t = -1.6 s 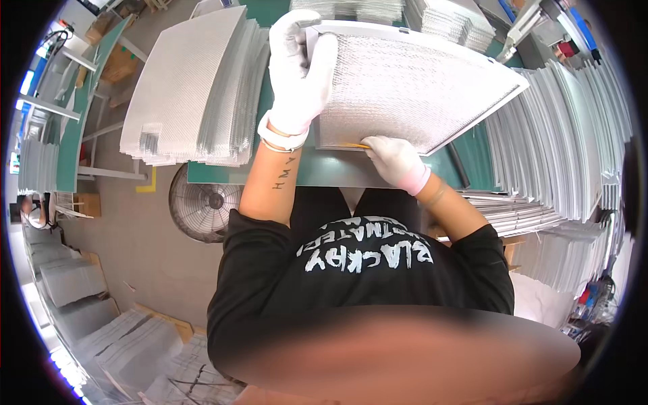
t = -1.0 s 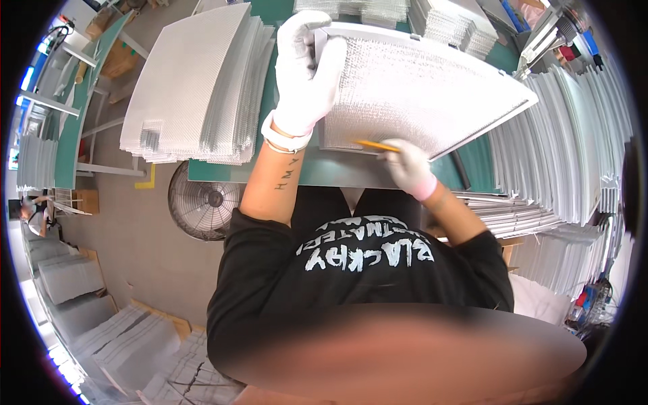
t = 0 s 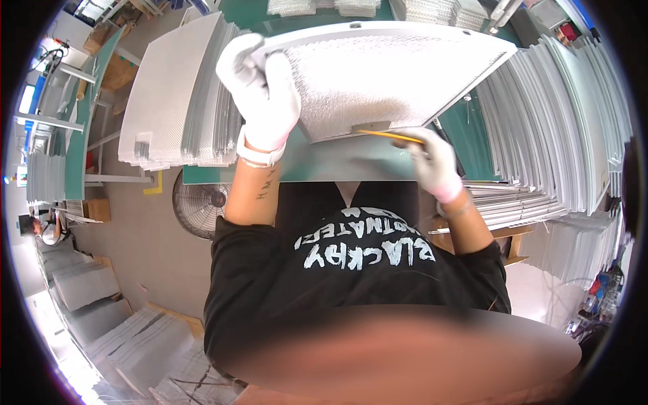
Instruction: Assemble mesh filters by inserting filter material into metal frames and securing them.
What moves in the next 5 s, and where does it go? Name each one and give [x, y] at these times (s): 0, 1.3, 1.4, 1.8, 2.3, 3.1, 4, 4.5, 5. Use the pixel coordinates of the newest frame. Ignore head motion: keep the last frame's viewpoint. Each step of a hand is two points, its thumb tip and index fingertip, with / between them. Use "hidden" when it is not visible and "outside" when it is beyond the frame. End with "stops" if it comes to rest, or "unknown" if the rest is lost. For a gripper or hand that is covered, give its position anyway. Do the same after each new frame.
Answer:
framed mesh filter: [375, 79] [389, 69] [388, 69] [386, 68] [388, 67] [389, 75] [324, 79] [324, 79] [335, 100]
orange plastic scraper: [388, 136] [352, 136] [353, 131] [359, 136] [361, 144] [465, 121] [482, 124] stops
mallet with yellow-green tip: [448, 144] [448, 144] [448, 144] [448, 144] [448, 144] [448, 144] [549, 142] [501, 110] [434, 125]
left hand: [273, 54]/[244, 37] [297, 28]/[280, 4] [299, 26]/[281, 3] [302, 25]/[281, 0] [304, 29]/[282, 4] [295, 44]/[275, 22] [443, 101]/[447, 64] [444, 93]/[430, 76] [320, 127]/[335, 100]
right hand: [413, 143]/[404, 130] [369, 136]/[364, 130] [364, 131]/[361, 125] [377, 140]/[373, 135] [380, 148]/[372, 142] [474, 134]/[472, 129] [540, 197]/[562, 156] [520, 173]/[529, 139] [448, 147]/[458, 121]

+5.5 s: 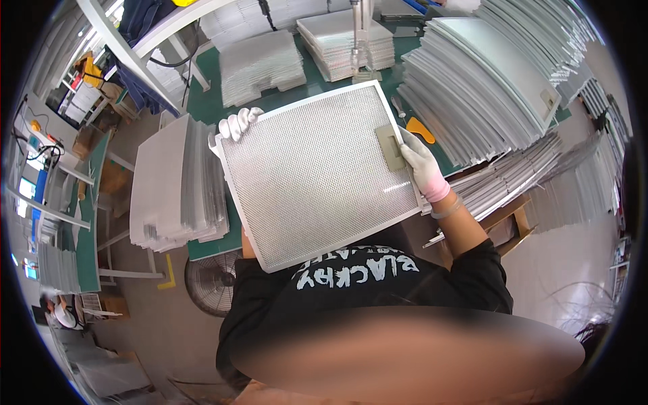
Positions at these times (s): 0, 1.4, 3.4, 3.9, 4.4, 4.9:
framed mesh filter: [319, 174] [511, 61] [475, 48] stops
flat notched mesh sheet: [158, 182] [159, 178] [299, 161] [286, 156] [286, 156] hidden
corrugated notched mesh sheet: [259, 63] [259, 63] [241, 26] [281, 146] [293, 157] [295, 159]
left hand: [209, 134]/[227, 141] [171, 215]/[155, 219] [300, 185]/[276, 171] [256, 193]/[247, 182] [283, 199]/[257, 191] [285, 201]/[259, 189]
right hand: [401, 145]/[393, 127] [567, 97]/[562, 91] [283, 14]/[290, 4] [355, 155]/[349, 143] [344, 169]/[341, 144] [343, 173]/[342, 150]

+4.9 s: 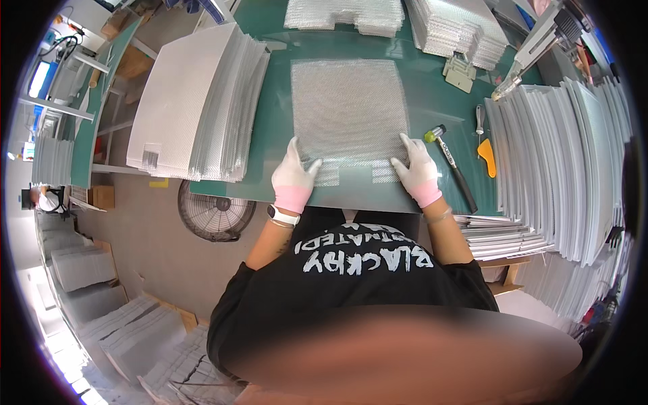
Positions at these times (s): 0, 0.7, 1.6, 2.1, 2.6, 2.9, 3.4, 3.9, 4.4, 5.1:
corrugated notched mesh sheet: [458, 15] [463, 5] [333, 62] [350, 119] [353, 121] [351, 121] [351, 148] [351, 148] [351, 148] [361, 150]
grey plastic latch: [459, 73] [459, 73] [459, 73] [459, 73] [459, 73] [459, 71] [424, 128] [359, 214] [355, 212] [375, 213]
left hand: [319, 161]/[294, 137] [321, 158]/[310, 124] [338, 135]/[326, 104] [324, 152]/[300, 120] [324, 155]/[304, 123] [321, 154]/[313, 117] [332, 228]/[334, 233] [333, 212]/[343, 211] [347, 212]/[352, 216] [382, 202]/[395, 172]
right hand: [395, 159]/[404, 134] [437, 10]/[457, 14] [388, 162]/[424, 118] [401, 158]/[419, 127] [394, 163]/[406, 141] [447, 91]/[451, 79] [421, 141]/[427, 137] [363, 217]/[355, 212] [381, 207]/[375, 210] [389, 216]/[379, 213]

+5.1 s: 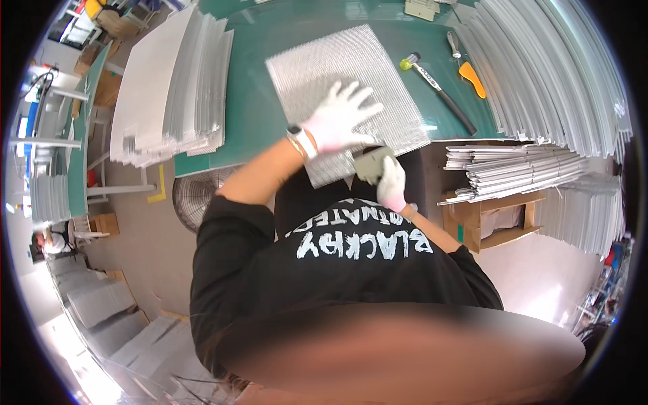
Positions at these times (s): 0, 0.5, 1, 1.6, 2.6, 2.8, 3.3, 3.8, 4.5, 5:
corrugated notched mesh sheet: [342, 96] [348, 113] [336, 73] [328, 72] [328, 72] [328, 83] [313, 45] [312, 60] [327, 35] outside
grey plastic latch: [373, 164] [383, 176] [355, 115] [333, 114] [333, 114] [316, 130] [312, 85] [321, 99] [343, 95] [308, 20]
bendable metal frame strip: hidden hidden hidden [407, 150] [409, 174] [409, 148] [393, 161] [405, 145] [423, 158] [448, 105]
left hand: [374, 141]/[381, 108] [385, 154]/[390, 123] [367, 121]/[378, 97] [287, 150]/[314, 143] [352, 168]/[358, 156] [370, 142]/[385, 134] [376, 88]/[380, 84] [358, 109]/[376, 105] [271, 121]/[253, 93] [187, 61]/[195, 51]
right hand: [386, 158]/[375, 159] [399, 158]/[389, 160] [438, 161]/[438, 153] [443, 167]/[420, 163] [394, 87]/[388, 95] [402, 135]/[406, 113] [392, 134]/[390, 109] [371, 82]/[370, 83] [405, 88]/[401, 84] outside/[459, 32]

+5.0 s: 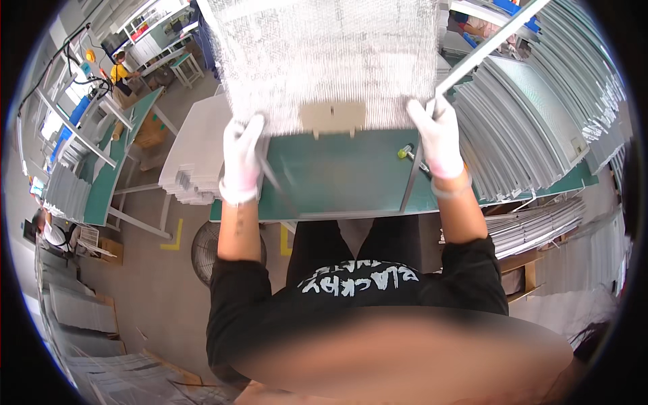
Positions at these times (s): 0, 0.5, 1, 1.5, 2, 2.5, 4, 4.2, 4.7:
corrugated notched mesh sheet: [329, 56] [339, 69] [348, 98] [349, 149] [353, 155] hidden [351, 173] [346, 156] [343, 147]
grey plastic latch: [332, 116] [344, 145] [349, 163] [351, 189] [350, 184] [352, 183] hidden [349, 194] [349, 189]
bendable metal frame strip: [415, 167] [413, 143] [409, 150] [417, 142] [411, 133] [419, 185] [421, 145] [418, 137] [413, 123]
left hand: [258, 127]/[264, 122] [302, 148]/[297, 140] [283, 113]/[280, 104] [295, 158]/[294, 148] [275, 129]/[274, 119] [269, 224]/[313, 223] [276, 150]/[272, 141] [273, 129]/[265, 117] [279, 123]/[270, 121]
right hand: [406, 101]/[421, 120] [395, 140]/[395, 131] [415, 101]/[416, 97] [403, 141]/[403, 131] [416, 108]/[416, 104] [430, 220]/[419, 204] [390, 174]/[403, 152] [377, 192]/[404, 167] [391, 171]/[399, 154]

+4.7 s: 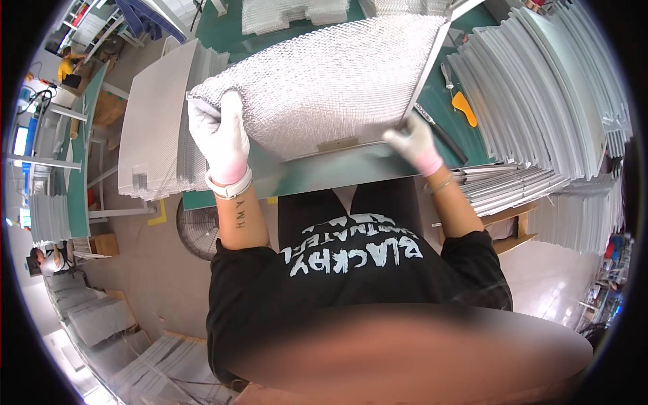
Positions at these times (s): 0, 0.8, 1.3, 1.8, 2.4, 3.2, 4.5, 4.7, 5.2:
orange plastic scraper: [464, 107] [464, 107] [464, 107] [464, 107] [464, 107] [451, 90] [440, 100] [459, 125] [473, 141]
flat notched mesh sheet: hidden [361, 214] [354, 222] [357, 221] [354, 205] [351, 231] [354, 234] [351, 231] [338, 176]
bendable metal frame strip: [425, 76] [434, 163] [432, 174] [434, 173] [441, 161] [429, 197] [434, 200] [430, 196] [433, 142]
left hand: [232, 96]/[219, 98] [298, 206]/[333, 174] [351, 142]/[349, 141] [352, 142]/[351, 141] [389, 143]/[407, 123] [411, 227]/[437, 197] [413, 227]/[439, 200] [408, 223]/[438, 197] [178, 221]/[254, 186]
right hand: [390, 127]/[398, 103] [464, 208]/[458, 205] [457, 233]/[451, 222] [482, 220]/[453, 212] [490, 220]/[452, 200] [457, 108]/[456, 103] [442, 89]/[446, 77] [455, 130]/[462, 104] [387, 141]/[385, 131]

